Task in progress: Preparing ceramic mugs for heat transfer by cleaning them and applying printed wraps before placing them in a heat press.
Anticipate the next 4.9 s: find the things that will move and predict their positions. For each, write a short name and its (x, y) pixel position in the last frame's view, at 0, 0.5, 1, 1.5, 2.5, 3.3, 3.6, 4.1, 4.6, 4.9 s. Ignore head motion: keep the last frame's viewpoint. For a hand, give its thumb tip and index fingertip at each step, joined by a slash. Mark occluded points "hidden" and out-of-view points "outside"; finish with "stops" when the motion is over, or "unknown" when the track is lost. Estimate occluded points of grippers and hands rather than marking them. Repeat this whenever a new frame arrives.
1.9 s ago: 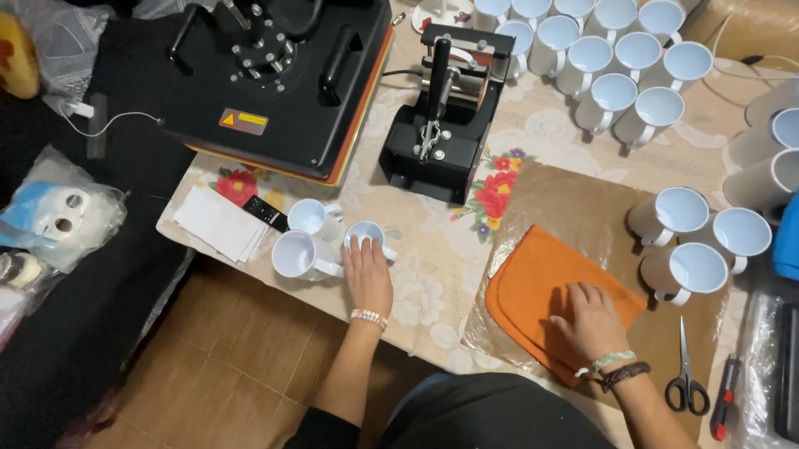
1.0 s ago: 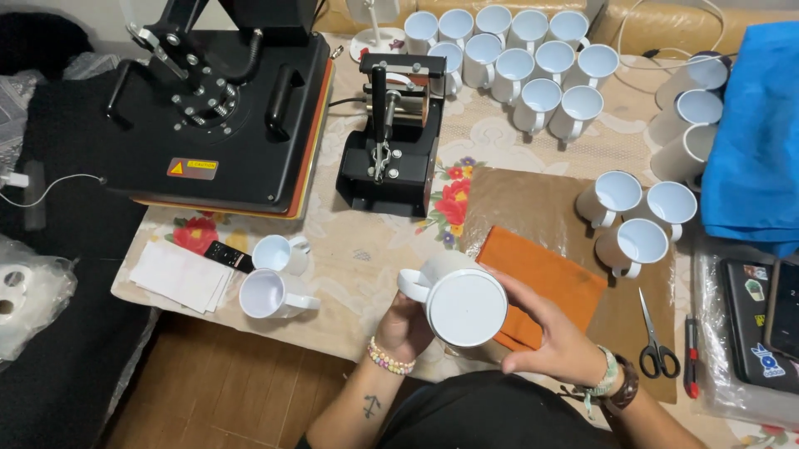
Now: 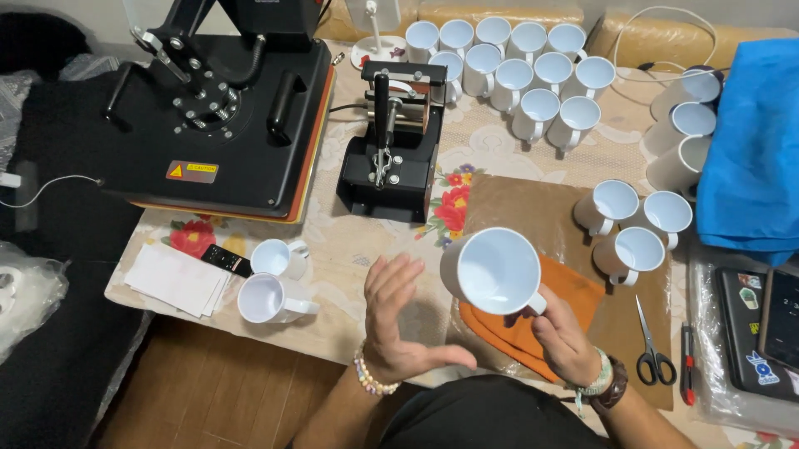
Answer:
white ceramic mug: (492, 269) (481, 319) (462, 284) (455, 276) (451, 262) (411, 247) (413, 247) (418, 255) (421, 254) (434, 253)
orange cloth: (549, 306) (549, 306) (549, 306) (549, 306) (549, 306) (549, 306) (549, 306) (549, 306) (487, 283) (489, 246)
left hand: (480, 367)/(411, 286) (480, 355)/(453, 271) (456, 292)/(456, 260) (439, 286)/(464, 258) (437, 263)/(443, 262) (436, 257)/(378, 228) (432, 253)/(379, 229) (451, 271)/(384, 228) (449, 274)/(390, 228) (455, 272)/(421, 226)
right hand: (539, 320)/(511, 307) (540, 348)/(533, 344) (495, 332)/(474, 310) (436, 301)/(441, 294) (455, 277)/(425, 271) (457, 409)/(433, 408) (453, 404)/(411, 355) (491, 322)/(516, 262) (509, 288)/(518, 278) (538, 278)/(549, 245)

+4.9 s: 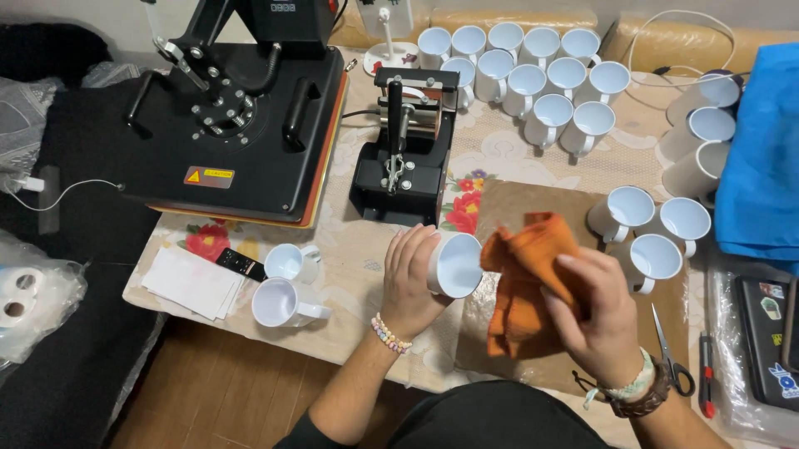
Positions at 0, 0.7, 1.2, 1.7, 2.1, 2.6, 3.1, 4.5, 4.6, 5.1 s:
white ceramic mug: (449, 264) (461, 291) (461, 290) (479, 311) (484, 317) (481, 275) (474, 272) (478, 272) stops
orange cloth: (531, 282) hidden (434, 292) (424, 334) (455, 329) (498, 312) hidden hidden hidden hidden
left hand: (469, 283)/(436, 237) (475, 315)/(462, 264) (483, 328)/(450, 259) (484, 350)/(482, 277) (488, 353)/(492, 280) (472, 280)/(502, 260) (477, 279)/(512, 257) (481, 273)/(511, 267) (479, 277)/(511, 264) (486, 277)/(520, 265)
right hand: (555, 292)/(567, 259) (468, 308)/(460, 272) (493, 329)/(540, 255) (508, 312)/(500, 313) (500, 316)/(496, 313) (485, 268)/(488, 290) (484, 292)/(487, 301) (480, 280)/(480, 285) (480, 279)/(479, 284) (482, 294)/(484, 299)

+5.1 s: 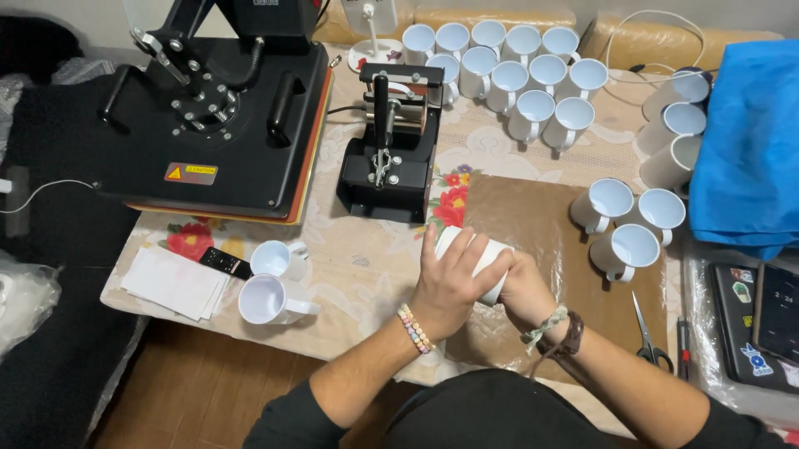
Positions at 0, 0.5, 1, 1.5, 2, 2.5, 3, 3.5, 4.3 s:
white ceramic mug: (474, 262) (474, 259) (472, 253) (462, 251) (451, 256) (427, 270) (438, 271) (463, 294) (465, 297)
orange cloth: hidden hidden hidden hidden (482, 270) (562, 287) (540, 317) stops
left hand: (476, 267)/(510, 254) (480, 263)/(509, 252) (477, 256)/(508, 248) (471, 258)/(496, 244) (459, 267)/(472, 240) (459, 295)/(401, 246) (460, 314)/(407, 233) (426, 283)/(468, 270) (428, 291)/(489, 273)
right hand: (473, 284)/(475, 289) (469, 290)/(475, 291) (473, 257)/(471, 261) (465, 262)/(467, 259) (460, 266)/(462, 262) (613, 288)/(599, 267) (511, 309)/(510, 267) (472, 343)/(483, 259) (486, 334)/(490, 315)

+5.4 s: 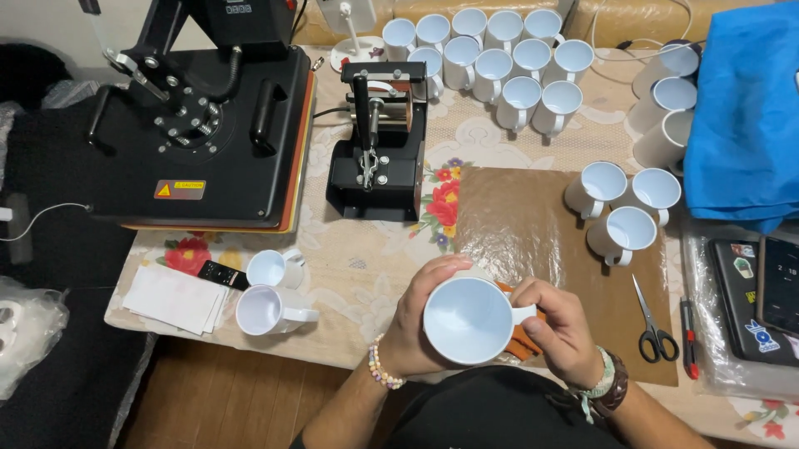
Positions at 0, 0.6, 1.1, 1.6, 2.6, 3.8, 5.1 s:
white ceramic mug: (469, 317) (413, 283) (391, 270) stops
orange cloth: (519, 332) (486, 309) (481, 309) (476, 303) (476, 257) (469, 312) (508, 305)
left hand: (488, 359)/(455, 270) (426, 302)/(402, 252) (408, 286)/(385, 247) (451, 293)/(444, 262) (465, 295)/(465, 284) (480, 322)/(492, 293) (425, 338)/(430, 323)
right hand: (527, 319)/(518, 323) (493, 306)/(498, 274) (515, 336)/(509, 293) (508, 334)/(507, 282) (515, 276)/(513, 256) (501, 309)/(486, 312) (541, 350)/(537, 319)

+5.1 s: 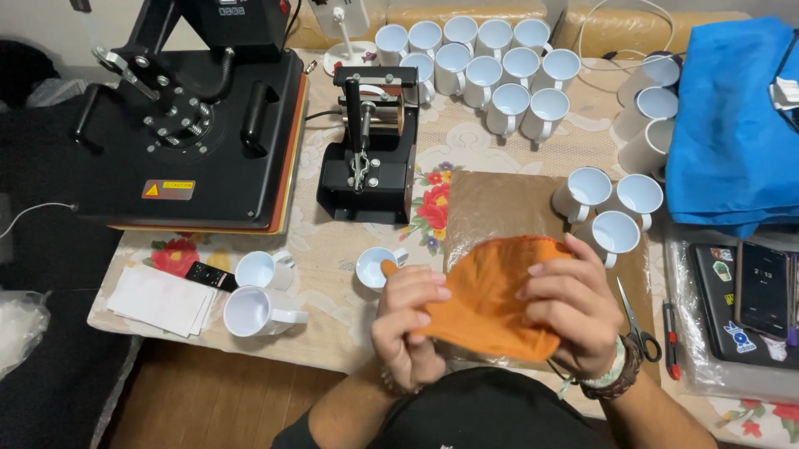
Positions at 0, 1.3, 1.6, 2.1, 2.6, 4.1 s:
orange cloth: (497, 297) (472, 295) (478, 303) (498, 317) (559, 318) (500, 326)
left hand: (416, 337)/(421, 322) (463, 300)/(423, 246) (467, 307)/(461, 266) (504, 333)/(493, 285) (566, 336)/(574, 320) (510, 333)/(470, 304)
right hand: (531, 350)/(526, 320) (488, 310)/(488, 311) (496, 312)/(497, 307) (536, 329)/(538, 325) (631, 342)/(633, 335) (718, 258)/(750, 235)

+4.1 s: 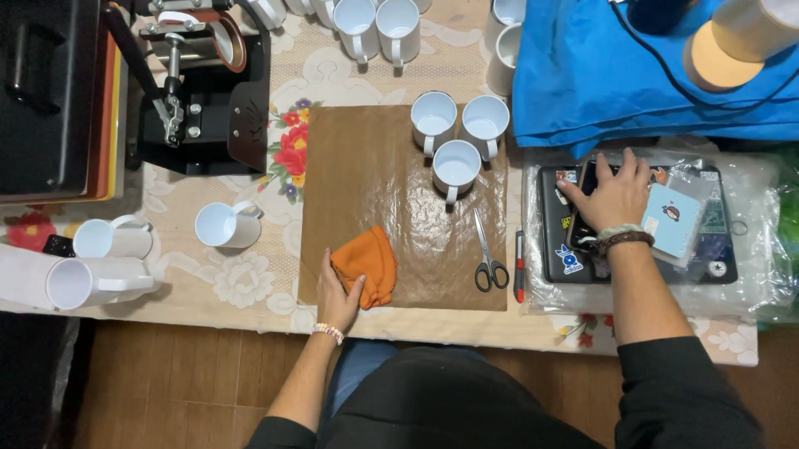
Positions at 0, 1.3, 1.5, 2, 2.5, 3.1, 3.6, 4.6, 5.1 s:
orange cloth: (367, 266) (367, 266) (367, 266) (367, 266) (367, 266) (367, 266) (367, 266) (367, 266) (383, 255)
left hand: (362, 275)/(327, 249) (363, 274)/(332, 253) (365, 277)/(334, 254) (366, 279)/(335, 255) (366, 279)/(335, 256) (367, 279)/(337, 256) (367, 278)/(336, 255) (368, 279)/(338, 254) (241, 269)/(203, 256)
right hand: (560, 182)/(599, 154) (620, 220)/(621, 200) (606, 215)/(612, 194) (599, 213)/(608, 193) (595, 213)/(606, 195) (594, 222)/(602, 212) (594, 242)/(598, 238) (418, 280)/(416, 267) (315, 267)/(314, 243)

